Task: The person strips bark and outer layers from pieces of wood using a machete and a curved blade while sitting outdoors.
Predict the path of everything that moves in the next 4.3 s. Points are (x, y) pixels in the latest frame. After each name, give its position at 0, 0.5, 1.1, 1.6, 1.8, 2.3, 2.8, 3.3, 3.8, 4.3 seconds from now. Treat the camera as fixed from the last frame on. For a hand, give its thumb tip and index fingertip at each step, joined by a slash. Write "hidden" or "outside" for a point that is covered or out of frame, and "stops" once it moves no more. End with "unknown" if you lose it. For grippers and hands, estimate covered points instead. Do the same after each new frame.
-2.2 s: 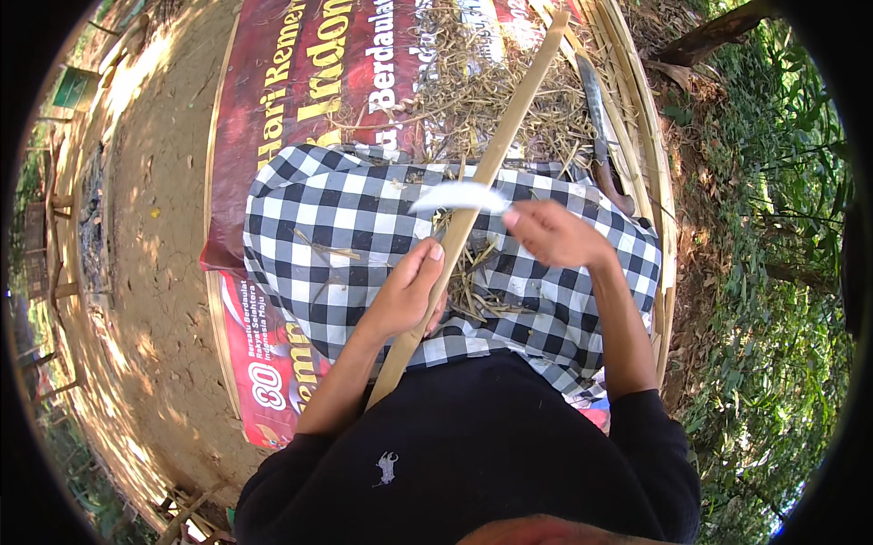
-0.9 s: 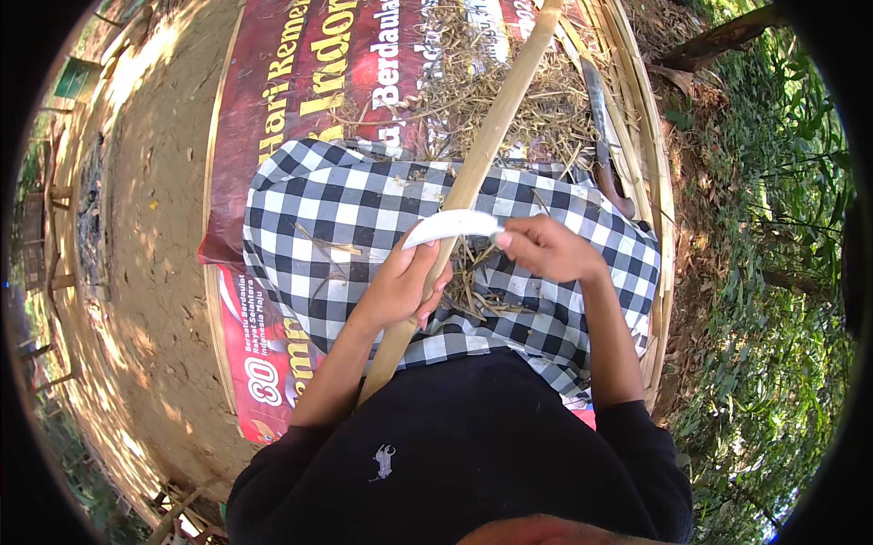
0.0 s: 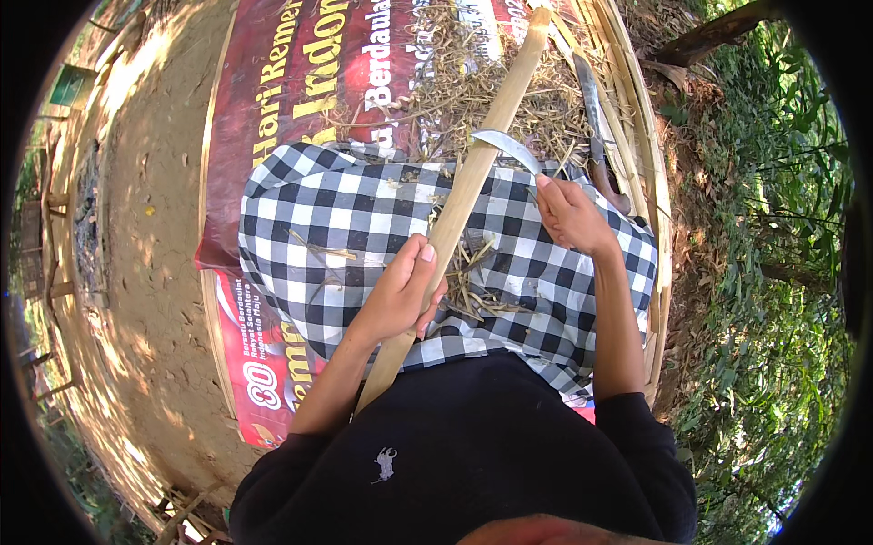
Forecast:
long flat bamboo strip: (456, 210) (462, 212) (458, 216) (458, 219) (462, 222) (463, 217) (464, 214) (439, 201) (450, 206) (463, 221)
curved knife with wooden handle: (531, 163) (533, 163) (491, 208) (486, 206) (521, 162) (488, 213) (482, 270) (488, 218) (469, 240) (518, 165)
left hand: (432, 248)/(438, 267) (438, 257)/(437, 275) (439, 262)/(437, 278) (436, 267)/(433, 285) (438, 273)/(436, 287) (429, 255)/(456, 268) (442, 262)/(457, 272) (424, 235)/(439, 250) (430, 243)/(440, 261) (432, 281)/(445, 290)
right hand: (526, 191)/(542, 230) (527, 190)/(543, 229) (507, 211)/(533, 246) (512, 197)/(533, 231) (520, 186)/(542, 223) (496, 222)/(517, 265) (491, 275)/(515, 305) (499, 223)/(522, 262) (497, 221)/(521, 255) (527, 183)/(539, 220)

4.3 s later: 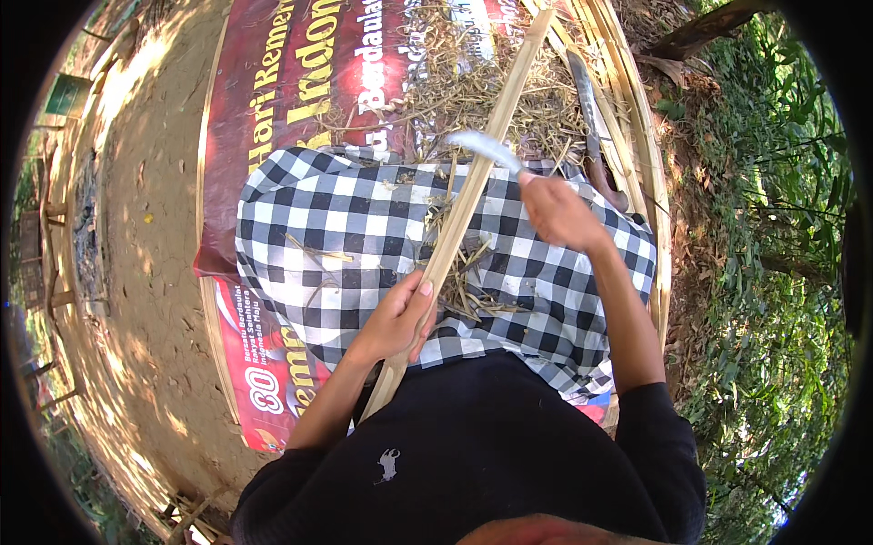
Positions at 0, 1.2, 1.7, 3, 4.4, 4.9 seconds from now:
long flat bamboo strip: (458, 221) (440, 215) (431, 211) (431, 195) (450, 200) (476, 200)
curved knife with wooden handle: (513, 163) (488, 188) (484, 201) (530, 149) (436, 266) (474, 231)
left hand: (428, 282)/(442, 291) (421, 274)/(419, 291) (407, 281)/(410, 292) (409, 270)/(406, 276) (405, 236)/(409, 278) (416, 245)/(409, 290)
right hand: (522, 182)/(536, 218) (507, 195)/(524, 228) (499, 210)/(523, 243) (534, 188)/(529, 166) (419, 390)/(434, 339) (442, 345)/(462, 324)

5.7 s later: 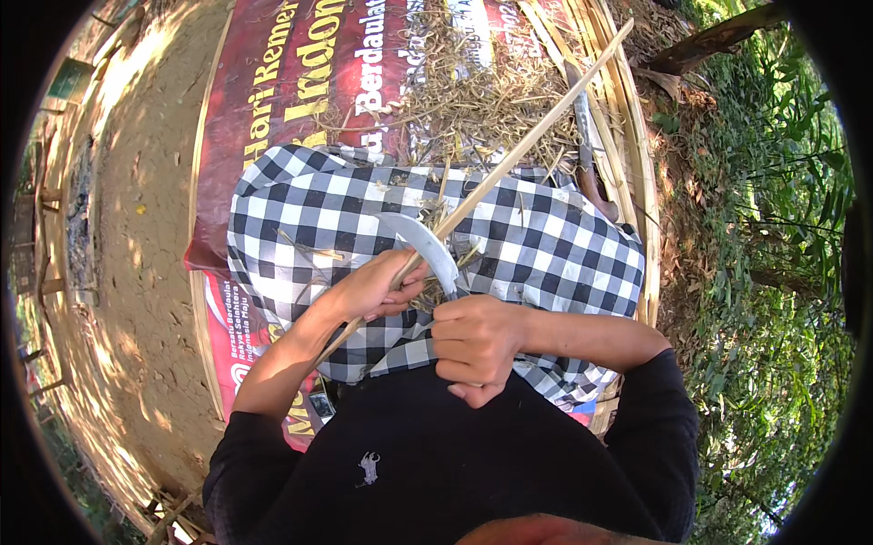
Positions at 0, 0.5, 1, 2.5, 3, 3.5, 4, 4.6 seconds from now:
long flat bamboo strip: (467, 207) (454, 218) (469, 223) (443, 232) (466, 259) (455, 263) (455, 233) (431, 206)
curved knife with wooden handle: (447, 277) (518, 191) (525, 195) (484, 180) (537, 144) (496, 187) (521, 186) (552, 141)
left hand: (417, 236)/(406, 280) (409, 249)/(400, 290) (408, 271)/(395, 311) (383, 312)/(368, 338) (389, 326)/(371, 357) (401, 319)/(414, 315) (425, 273)/(443, 275) (400, 234)/(424, 271)
right hand: (460, 364)/(477, 345) (491, 308)/(512, 291) (521, 289)/(540, 276) (504, 255)/(514, 239) (532, 233)/(545, 221) (486, 257)/(483, 235) (531, 256)/(516, 212) (544, 159)/(559, 178)

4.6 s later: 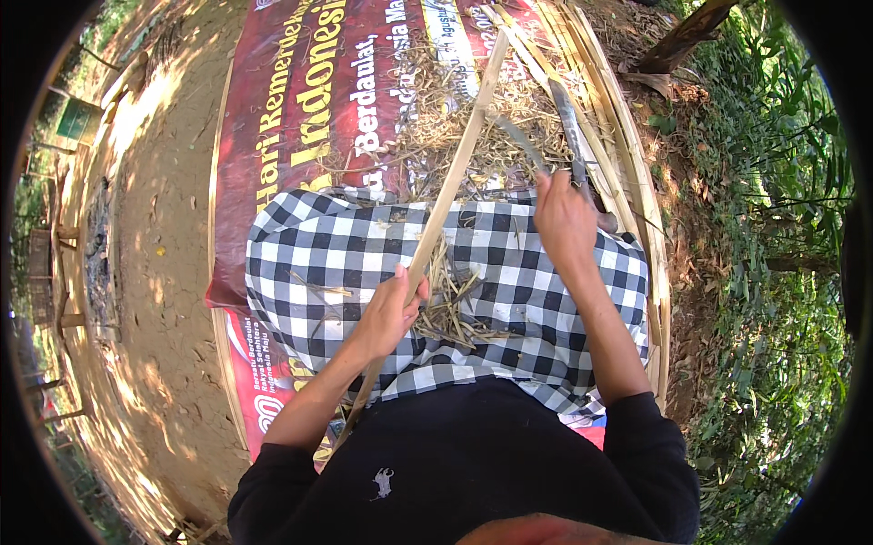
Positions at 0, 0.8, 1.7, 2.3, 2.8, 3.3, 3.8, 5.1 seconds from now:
long flat bamboo strip: (428, 240) (428, 245) (440, 247) (398, 302) (386, 306) (424, 286) (417, 293) (432, 294)
curved knife with wooden handle: (539, 163) (545, 195) (474, 225) (425, 285) (410, 272) (465, 269) (505, 179) (519, 223)
left hand: (401, 268)/(427, 301) (420, 246)/(444, 264) (458, 246)/(466, 252) (406, 294)/(416, 327) (393, 304)/(396, 337) (422, 300)/(414, 332) (412, 305)/(399, 339) (432, 314)/(413, 343)
right hand: (532, 182)/(550, 199) (579, 221)/(565, 196) (432, 332)/(455, 310) (426, 383)/(440, 366) (414, 352)/(438, 352) (466, 351)/(485, 354) (486, 270)/(504, 278) (514, 298)/(528, 299)

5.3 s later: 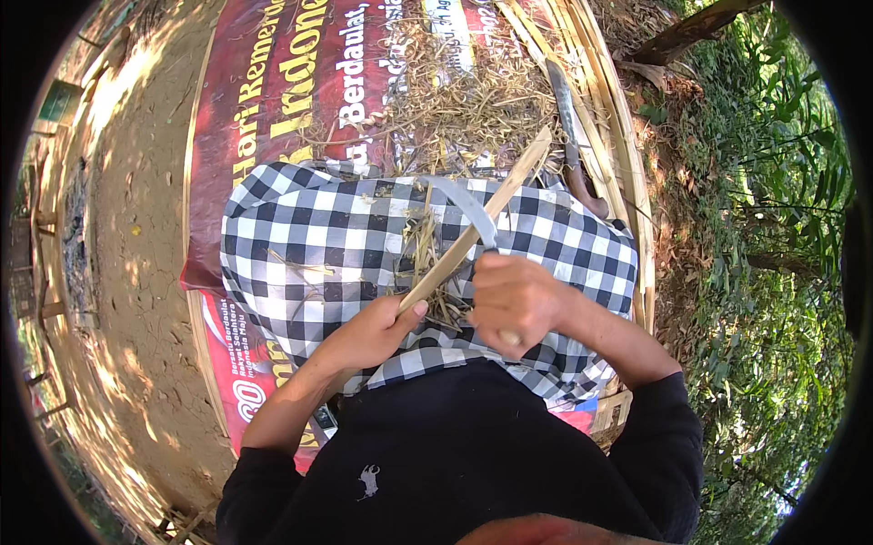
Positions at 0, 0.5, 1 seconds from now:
curved knife with wooden handle: (488, 237) (527, 182) (575, 137)
left hand: (426, 308)/(404, 333) (430, 289)/(404, 318) (417, 288)/(395, 315)
right hand: (492, 288)/(512, 298) (513, 259)/(524, 258) (554, 194)/(566, 207)

